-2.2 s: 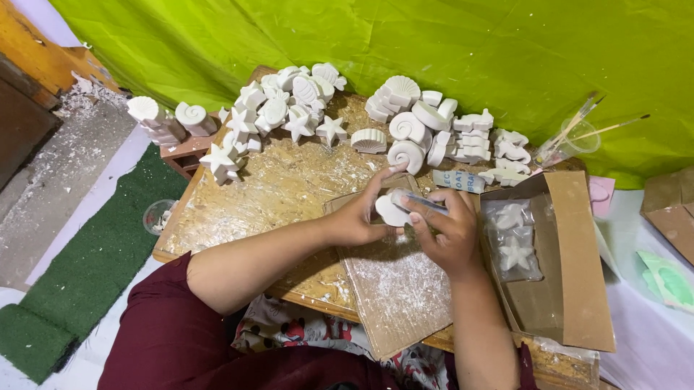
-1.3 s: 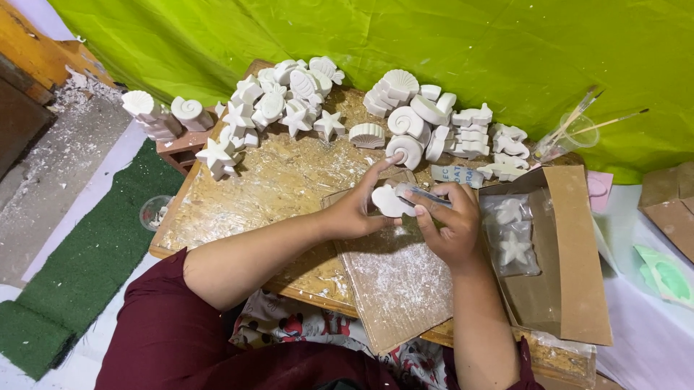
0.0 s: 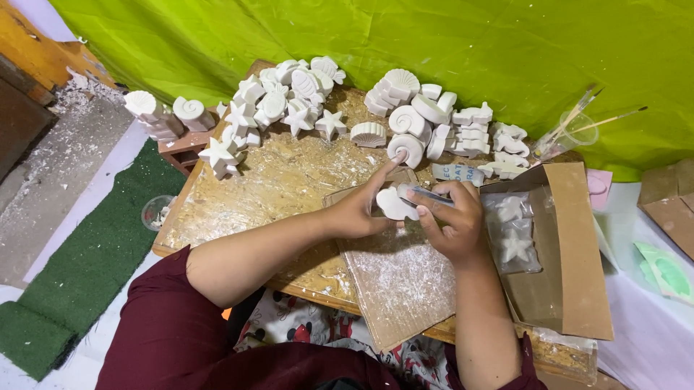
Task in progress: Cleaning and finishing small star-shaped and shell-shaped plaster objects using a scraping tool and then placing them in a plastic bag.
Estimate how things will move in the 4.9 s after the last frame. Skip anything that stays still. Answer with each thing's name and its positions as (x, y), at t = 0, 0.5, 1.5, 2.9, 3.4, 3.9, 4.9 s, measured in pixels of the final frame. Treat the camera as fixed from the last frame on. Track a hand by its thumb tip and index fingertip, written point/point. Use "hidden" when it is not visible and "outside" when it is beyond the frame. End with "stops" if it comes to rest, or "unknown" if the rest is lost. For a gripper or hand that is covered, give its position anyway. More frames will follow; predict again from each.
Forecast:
white plaster fish: (395, 204) (390, 209) (389, 187) (395, 204) (399, 205) (397, 198) (386, 185)
flat metal scraping blade: (426, 196) (408, 204) (416, 204) (419, 195) (432, 194) (432, 197) (428, 188)
left hand: (399, 225)/(400, 152) (393, 228)/(407, 161) (396, 208)/(388, 169) (399, 225)/(399, 192) (400, 222)/(406, 160) (400, 220)/(404, 182) (399, 204)/(393, 168)
right hand: (423, 209)/(412, 196) (403, 216)/(393, 204) (413, 214)/(407, 205) (417, 206)/(407, 196) (435, 194)/(424, 188) (439, 199)/(427, 193) (420, 200)/(415, 187)

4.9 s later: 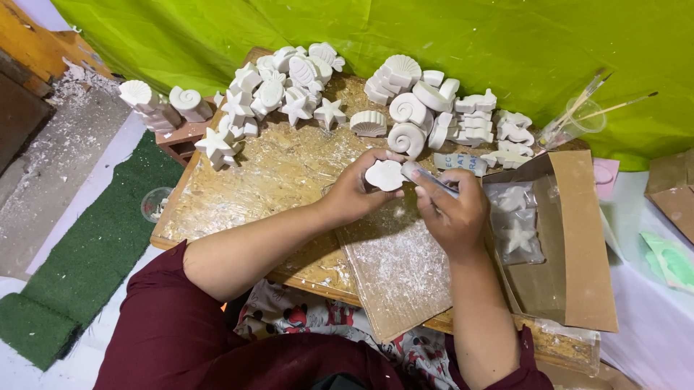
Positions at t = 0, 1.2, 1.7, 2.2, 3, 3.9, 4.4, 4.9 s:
white plaster fish: (386, 175) (390, 178) (390, 181) (388, 181) (398, 190) (389, 188) stops
flat metal scraping blade: (429, 179) (428, 176) (423, 176) (421, 176) (456, 187) (420, 186) (423, 185) (418, 188)
left hand: (400, 195)/(393, 158) (396, 196)/(393, 160) (394, 196)/(392, 162) (396, 197)/(395, 162) (397, 207)/(399, 171) (404, 208)/(402, 171) stops
right hand: (421, 191)/(416, 177) (423, 183)/(418, 172) (417, 186)/(411, 173) (415, 188)/(410, 173) (454, 186)/(447, 172) (414, 196)/(411, 186) (416, 194)/(414, 184) (413, 201)/(407, 190)

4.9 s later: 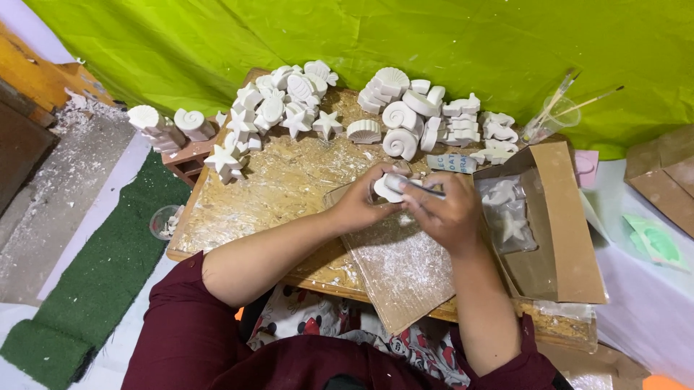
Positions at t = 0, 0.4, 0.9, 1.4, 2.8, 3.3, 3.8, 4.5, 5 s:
white plaster fish: (389, 188) (393, 183) (393, 186) (392, 185) (395, 183) (392, 178) (380, 156) (390, 171) (399, 192)
flat metal scraping blade: (415, 186) (401, 195) (398, 195) (394, 196) (424, 175) (435, 187) (438, 182) (446, 175) (434, 193)
left hand: (404, 207)/(399, 173) (397, 204)/(398, 167) (402, 208)/(402, 172) (399, 209)/(400, 172) (402, 200)/(398, 165) (402, 198)/(396, 166) (369, 151)/(387, 161) (399, 179)/(400, 160) (392, 167)/(410, 182)
right hand: (412, 199)/(405, 189) (403, 206)/(397, 200) (395, 203)/(394, 198) (393, 206)/(391, 199) (422, 182)/(421, 178) (429, 176)/(427, 178) (434, 176)/(434, 173) (442, 172)/(441, 169) (410, 204)/(418, 184)

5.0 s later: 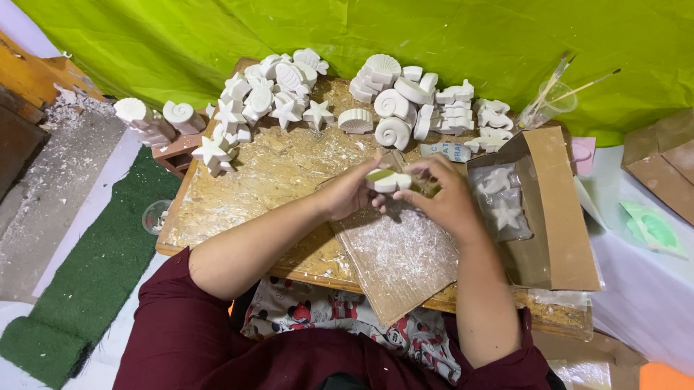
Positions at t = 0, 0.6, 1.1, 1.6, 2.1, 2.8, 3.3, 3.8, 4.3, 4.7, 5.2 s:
white plaster fish: (388, 181) (386, 195) (386, 197) (384, 169) (372, 153) (370, 153) (374, 160) (374, 159) (375, 166) (377, 164) (408, 211)
flat metal scraping blade: (424, 182) (412, 200) stops
clear plastic bag: hidden hidden hidden hidden hidden (587, 276) (590, 269) (596, 274) (659, 338) (422, 257) (398, 259)
left hand: (381, 156)/(401, 171) (397, 193)/(393, 186) (399, 207)/(393, 187) (376, 155)/(385, 160) (378, 156)/(375, 138) (365, 139)/(387, 156) (367, 148)/(388, 165) (370, 149)/(391, 163) (370, 147)/(394, 166) (370, 152)/(392, 168) (399, 226)/(411, 200)
right hand: (399, 193)/(407, 173) (415, 217)/(406, 204) (410, 218)/(403, 195) (446, 175)/(440, 133) (417, 221)/(421, 224) (580, 273)/(603, 289) (592, 284)/(608, 286) (611, 292)/(632, 288) (660, 385)/outside (402, 280)/(386, 264) (400, 265)/(417, 234)

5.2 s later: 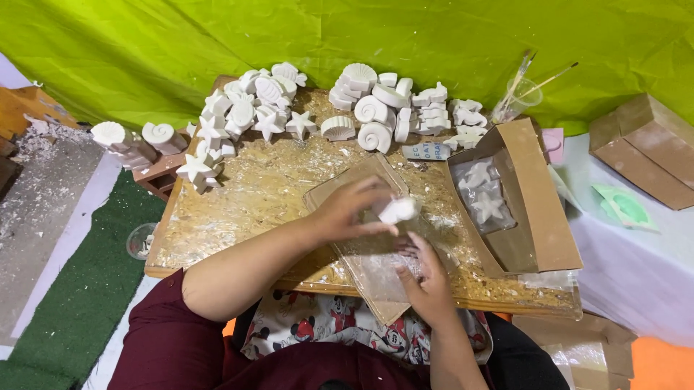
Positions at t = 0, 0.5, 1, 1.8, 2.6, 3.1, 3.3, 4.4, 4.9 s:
white plaster fish: (398, 211) (418, 247) (453, 232) (435, 229) (431, 234) (422, 169) (410, 175) (387, 194) (393, 171)
clear plastic bag: (393, 260) (392, 267) (391, 241) (390, 245) (388, 237) (391, 236) (388, 234) (374, 236) (373, 215)
left hand: (391, 227)/(400, 201) (405, 252)/(426, 233) (390, 216)/(394, 193) (392, 222)/(398, 218) (383, 203)/(383, 204) (384, 201)/(384, 199) (381, 194)/(383, 191) (377, 178)/(376, 171) (387, 184)/(383, 184)
right hand: (396, 265)/(409, 234) (409, 259)/(416, 246) (453, 242)/(454, 232) (449, 243)/(450, 221) (435, 247)/(447, 226) (425, 178)/(428, 156) (413, 180)/(415, 159) (396, 187)/(386, 177) (400, 178)/(408, 153)

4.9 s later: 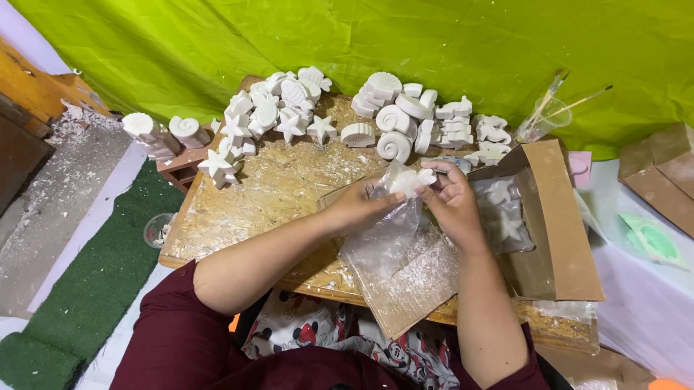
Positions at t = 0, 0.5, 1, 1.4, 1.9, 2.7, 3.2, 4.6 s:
white plaster fish: (411, 182) (408, 181) (399, 198) (399, 199) (390, 196) (387, 196) (398, 181) (392, 207)
clear plastic bag: (387, 224) (386, 222) (383, 224) (386, 224) (380, 216) (376, 212) (386, 206) (386, 217)
left hand: (403, 194)/(399, 194) (398, 192)/(402, 194) (399, 192)/(403, 177) (401, 191)/(404, 186) (391, 188)/(393, 182) (386, 184)/(384, 176) (395, 185)/(384, 171) (391, 192)/(390, 181)
right hand: (418, 189)/(428, 165) (432, 182)/(430, 154) (423, 194)/(415, 187) (429, 185)/(423, 175) (399, 189)/(404, 184) (398, 196)/(404, 184) (405, 190)/(419, 177) (399, 189)/(395, 180)

